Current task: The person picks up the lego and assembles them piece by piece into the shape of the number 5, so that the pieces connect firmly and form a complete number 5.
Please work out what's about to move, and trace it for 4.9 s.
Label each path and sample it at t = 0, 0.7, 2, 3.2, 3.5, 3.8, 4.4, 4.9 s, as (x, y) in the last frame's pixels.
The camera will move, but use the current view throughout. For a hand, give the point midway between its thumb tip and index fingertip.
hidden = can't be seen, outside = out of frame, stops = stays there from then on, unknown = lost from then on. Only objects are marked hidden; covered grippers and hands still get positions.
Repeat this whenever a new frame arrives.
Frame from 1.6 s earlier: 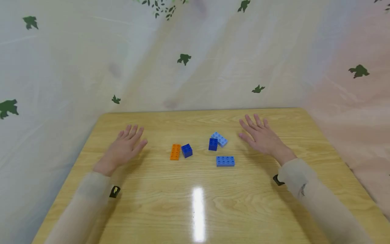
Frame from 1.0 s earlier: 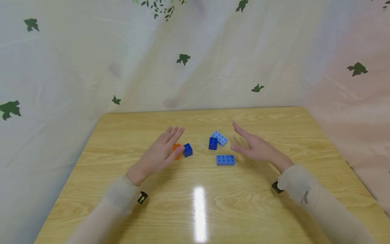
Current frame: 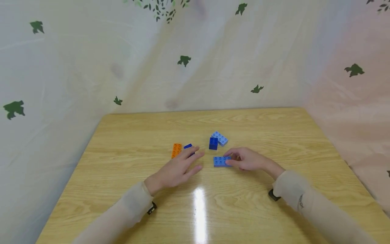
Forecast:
medium blue 2x4 lego brick: (222, 161) (210, 168) (205, 167) stops
right hand: (225, 160) (214, 166) (211, 165) (217, 138) (214, 142) (213, 145) (213, 147) (212, 150)

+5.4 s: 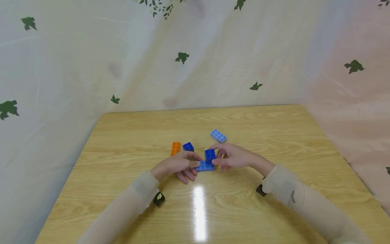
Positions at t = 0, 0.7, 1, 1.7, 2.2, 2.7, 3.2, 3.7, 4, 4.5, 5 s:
right hand: (210, 156) (211, 161) (211, 160) (211, 160) (211, 160) (210, 160) (210, 161) (210, 161) (211, 160) (214, 153) (223, 127)

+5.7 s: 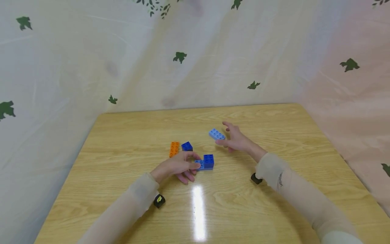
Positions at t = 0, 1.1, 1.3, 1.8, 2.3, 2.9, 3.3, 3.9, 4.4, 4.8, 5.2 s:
light blue 2x4 lego brick: (217, 135) (217, 135) (217, 135) (217, 135) (217, 136) (215, 140) (211, 144) (206, 150) (204, 155) stops
right hand: (221, 131) (219, 135) (218, 135) (217, 137) (217, 138) (218, 141) (214, 145) (210, 151) (209, 155) stops

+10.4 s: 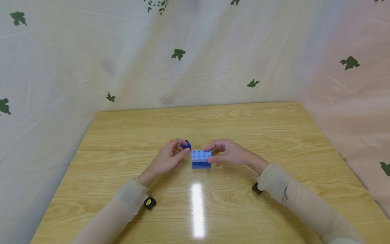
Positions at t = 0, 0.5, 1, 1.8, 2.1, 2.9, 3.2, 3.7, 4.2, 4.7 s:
dark blue 2x2 lego brick: (186, 146) (186, 146) (186, 146) (186, 146) (186, 146) (189, 143) (194, 146) (196, 151) stops
left hand: (189, 148) (185, 145) (187, 147) (187, 147) (187, 147) (189, 142) (193, 146) (195, 150) (198, 152) (199, 151)

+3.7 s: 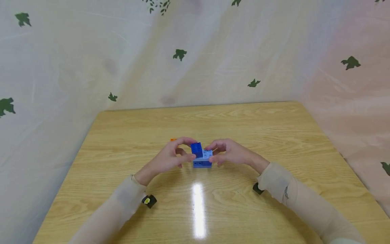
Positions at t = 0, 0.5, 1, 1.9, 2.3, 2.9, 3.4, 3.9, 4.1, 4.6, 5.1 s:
left hand: (197, 149) (199, 151) (200, 151) (202, 153) (202, 153) (203, 155) (203, 155) (202, 155) (196, 155) (180, 144) (179, 144)

